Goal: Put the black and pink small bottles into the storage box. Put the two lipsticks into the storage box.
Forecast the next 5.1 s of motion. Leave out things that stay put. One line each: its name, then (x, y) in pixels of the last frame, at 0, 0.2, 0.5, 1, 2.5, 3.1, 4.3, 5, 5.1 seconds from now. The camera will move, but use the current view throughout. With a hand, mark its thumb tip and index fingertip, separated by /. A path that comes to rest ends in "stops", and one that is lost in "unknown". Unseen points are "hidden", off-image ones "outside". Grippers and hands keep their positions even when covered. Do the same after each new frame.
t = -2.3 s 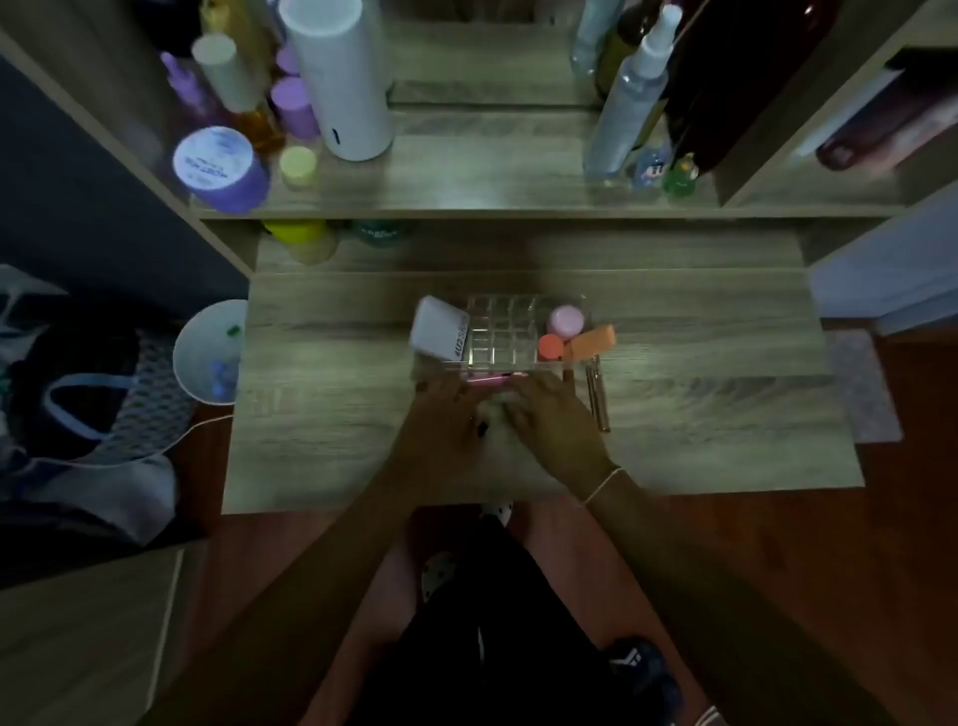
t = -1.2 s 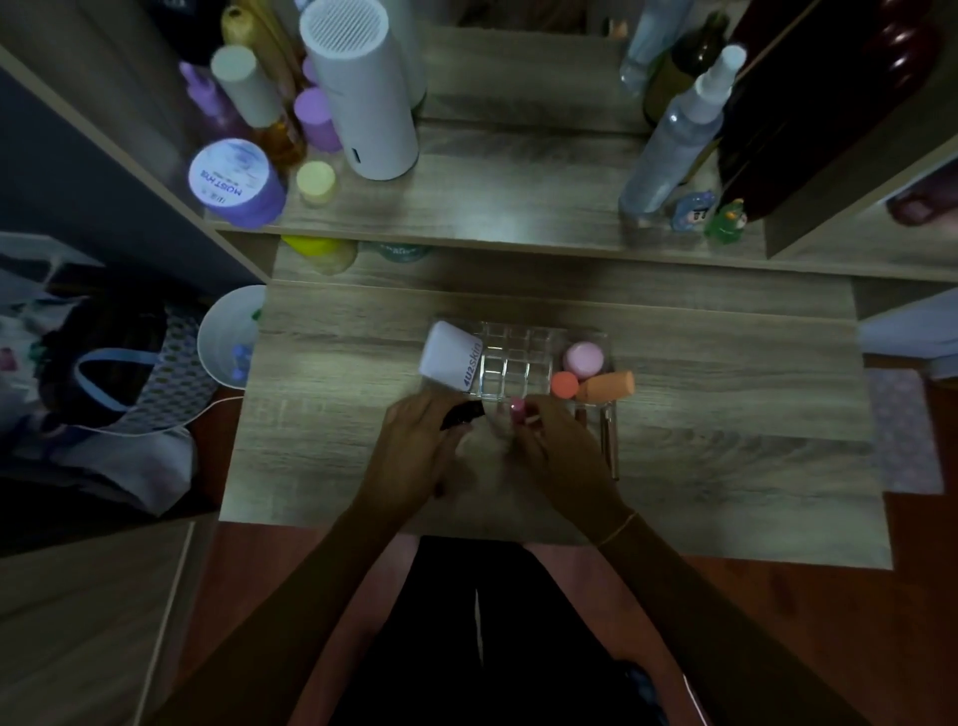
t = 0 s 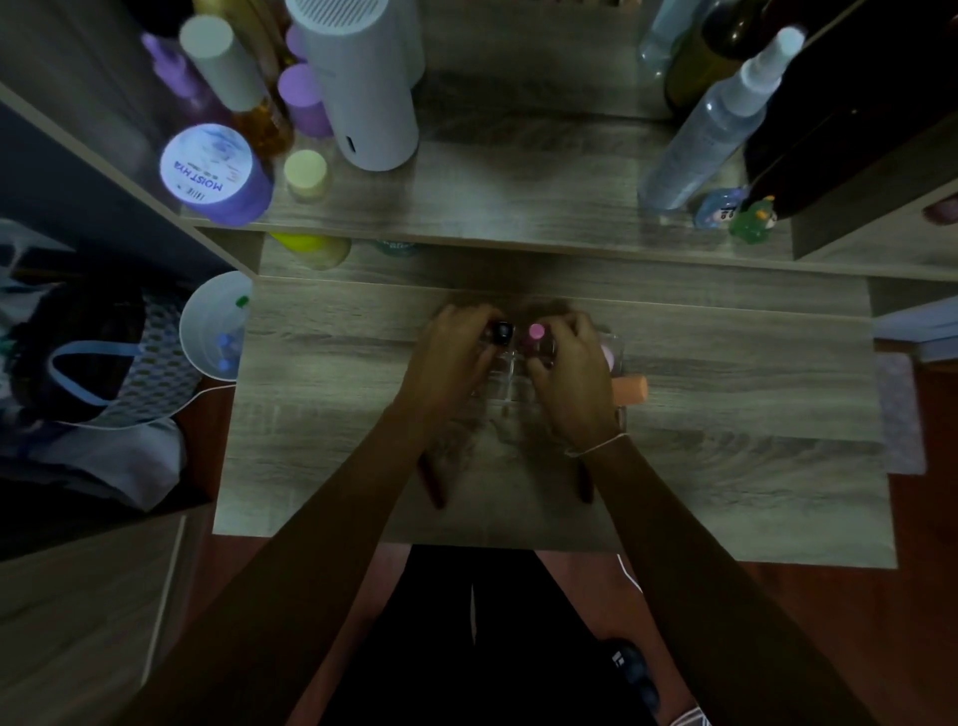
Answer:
dark red lipstick: (433, 481) (433, 481) (433, 481) (433, 481) (424, 468) (449, 457) (480, 332) (492, 353) (492, 353)
reddish-brown lipstick: (585, 481) (585, 481) (585, 481) (585, 481) (586, 474) (558, 485) (589, 353) (570, 339) (576, 338)
left hand: (493, 345)/(501, 319) (492, 341)/(497, 317) (493, 342)/(495, 319) (490, 347)/(493, 313) (439, 463)/(413, 444) (457, 476)/(453, 431) (497, 351)/(483, 310) (501, 367)/(495, 354) (501, 367)/(495, 354)
right hand: (529, 355)/(534, 328) (527, 352)/(534, 327) (528, 347)/(536, 326) (525, 341)/(539, 320) (573, 476)/(598, 463) (543, 478)/(561, 490) (558, 365)/(574, 351) (556, 349)/(563, 335) (559, 343)/(566, 332)

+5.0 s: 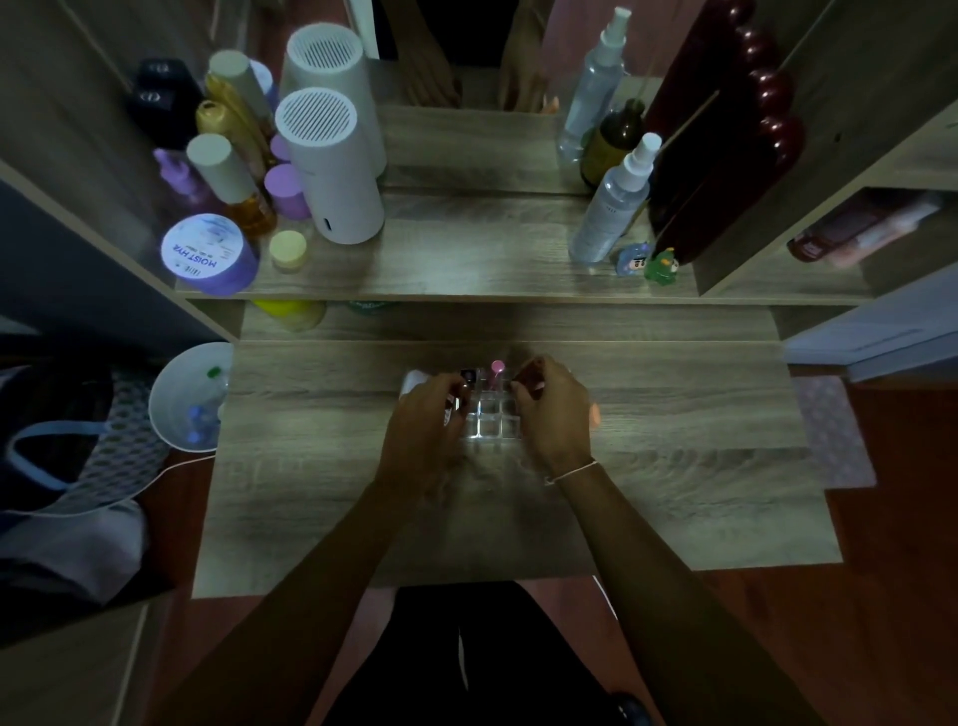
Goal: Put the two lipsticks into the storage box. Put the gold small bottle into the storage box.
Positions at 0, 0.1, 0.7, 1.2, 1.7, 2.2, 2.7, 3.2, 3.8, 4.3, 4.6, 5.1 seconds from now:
reddish-brown lipstick: (525, 373) (530, 371) (544, 347) (529, 377) (517, 376) (506, 368) stops
slim gold bottle: (579, 491) (579, 491) (579, 491) (579, 491) (579, 491) (579, 491) (579, 491) (595, 475) (537, 403) (502, 407) stops
left hand: (469, 404)/(463, 393) (468, 405)/(463, 393) (465, 407)/(457, 392) (473, 484)/(473, 446) (478, 491)/(473, 445) (479, 497)/(475, 453) (501, 512)/(498, 465) (487, 507)/(482, 462) (466, 480)/(457, 432) (442, 491)/(435, 444) (451, 479)/(439, 424) (461, 456)/(449, 399)
right hand: (516, 385)/(521, 372) (518, 380)/(524, 370) (543, 365)/(528, 338) (527, 373)/(526, 359) (506, 388)/(508, 375) (542, 388)/(551, 363) (593, 460)/(605, 452) (573, 488)/(591, 493) (510, 414)/(520, 399) (498, 410)/(502, 407) stops

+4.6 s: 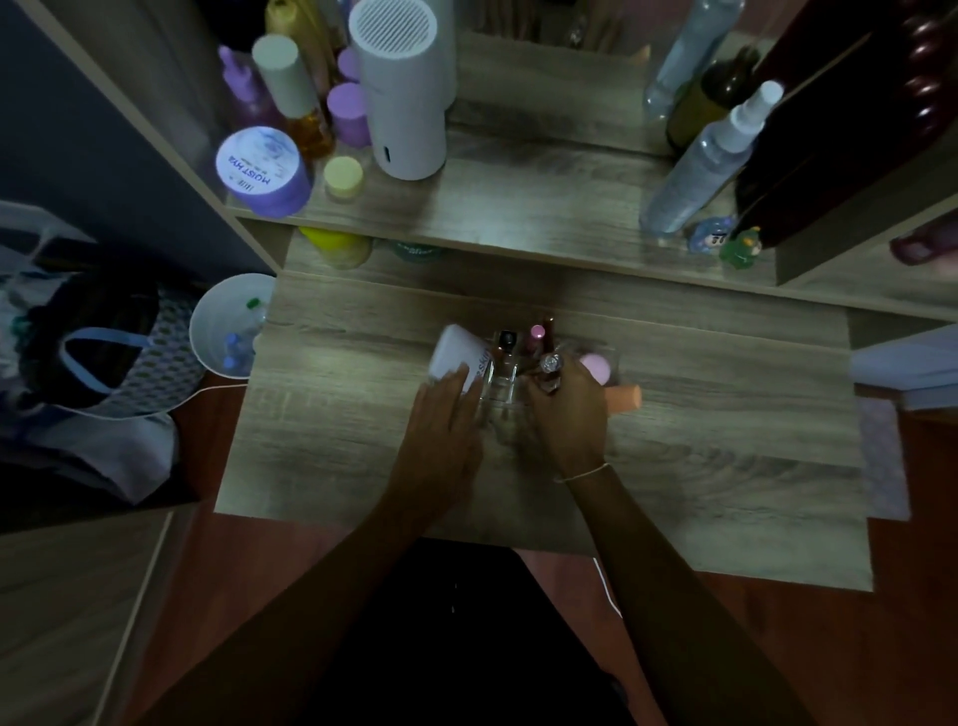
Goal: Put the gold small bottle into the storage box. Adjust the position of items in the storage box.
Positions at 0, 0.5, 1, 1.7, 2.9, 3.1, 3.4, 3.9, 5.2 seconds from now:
reddish-brown lipstick: (548, 332) (548, 332) (548, 332) (553, 332) (565, 338) stops
left hand: (476, 439)/(473, 382) (491, 418)/(488, 358) (495, 423)/(497, 358) (502, 412)/(506, 358) (533, 415)/(543, 360) (523, 407)/(528, 354) (524, 415)/(529, 364) (512, 398)/(512, 347) (534, 321)/(534, 311)
right hand: (529, 378)/(538, 371) (534, 376)/(543, 369) (584, 362)/(578, 338) (559, 339)/(553, 313) (560, 351)/(564, 337) (560, 354)/(562, 335) (559, 355)/(562, 333) (556, 360)/(560, 328) (512, 453)/(534, 402)

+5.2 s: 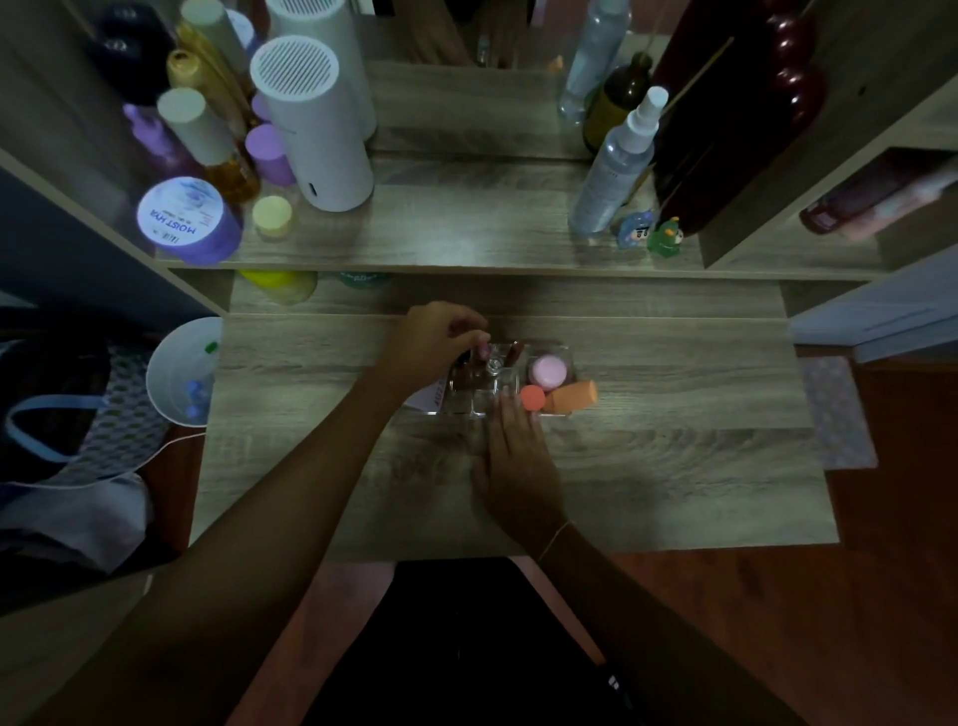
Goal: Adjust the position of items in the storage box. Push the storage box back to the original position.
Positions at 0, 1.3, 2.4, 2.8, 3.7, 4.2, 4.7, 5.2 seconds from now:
left hand: (483, 332)/(483, 322) (415, 324)/(416, 300) (438, 397)/(441, 348) (438, 397)/(440, 349) (447, 423)/(387, 363) (436, 415)/(401, 373) (432, 413)/(397, 368) (447, 413)/(410, 369)
right hand: (482, 463)/(496, 411) (479, 439)/(504, 372) (463, 414)/(492, 348) (466, 413)/(493, 350) (528, 426)/(589, 395) (533, 417)/(569, 390) (538, 419)/(567, 394) (555, 414)/(584, 383)

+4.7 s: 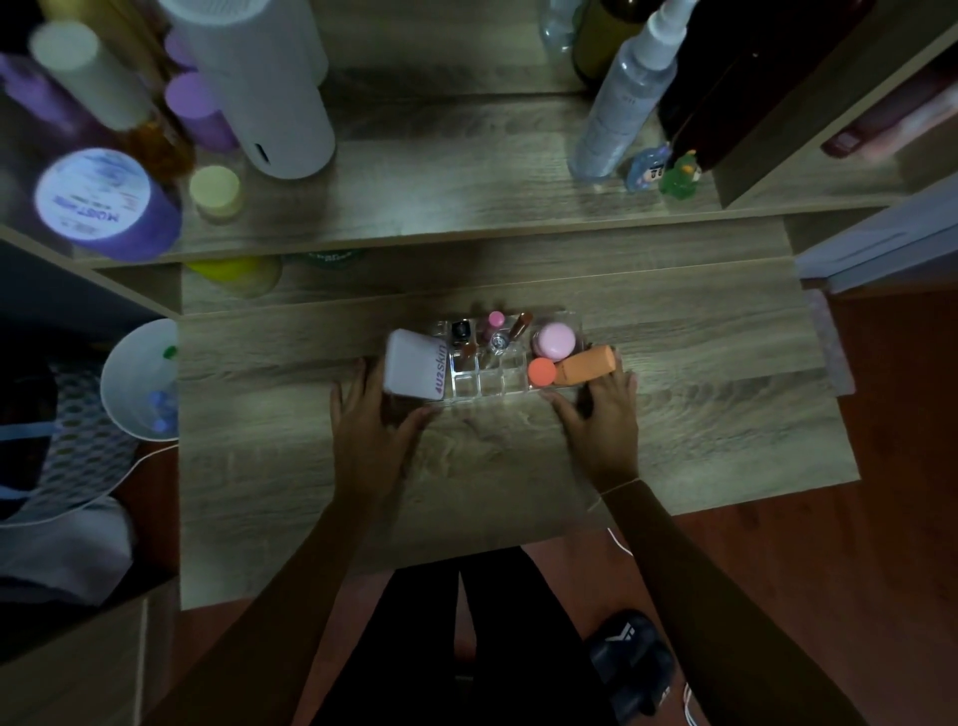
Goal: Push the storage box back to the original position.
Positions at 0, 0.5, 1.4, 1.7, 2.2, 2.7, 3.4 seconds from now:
left hand: (435, 402)/(388, 356) (452, 400)/(402, 355) (543, 386)/(495, 348) (570, 381)/(527, 341) (615, 371)/(560, 332) (631, 361)/(586, 331) (654, 351)/(604, 316)
right hand: (549, 392)/(575, 362) (566, 385)/(592, 348) (649, 372)/(670, 335) (680, 370)/(701, 335) (717, 365)/(734, 333) (740, 357)/(754, 328) (756, 344)/(767, 321)

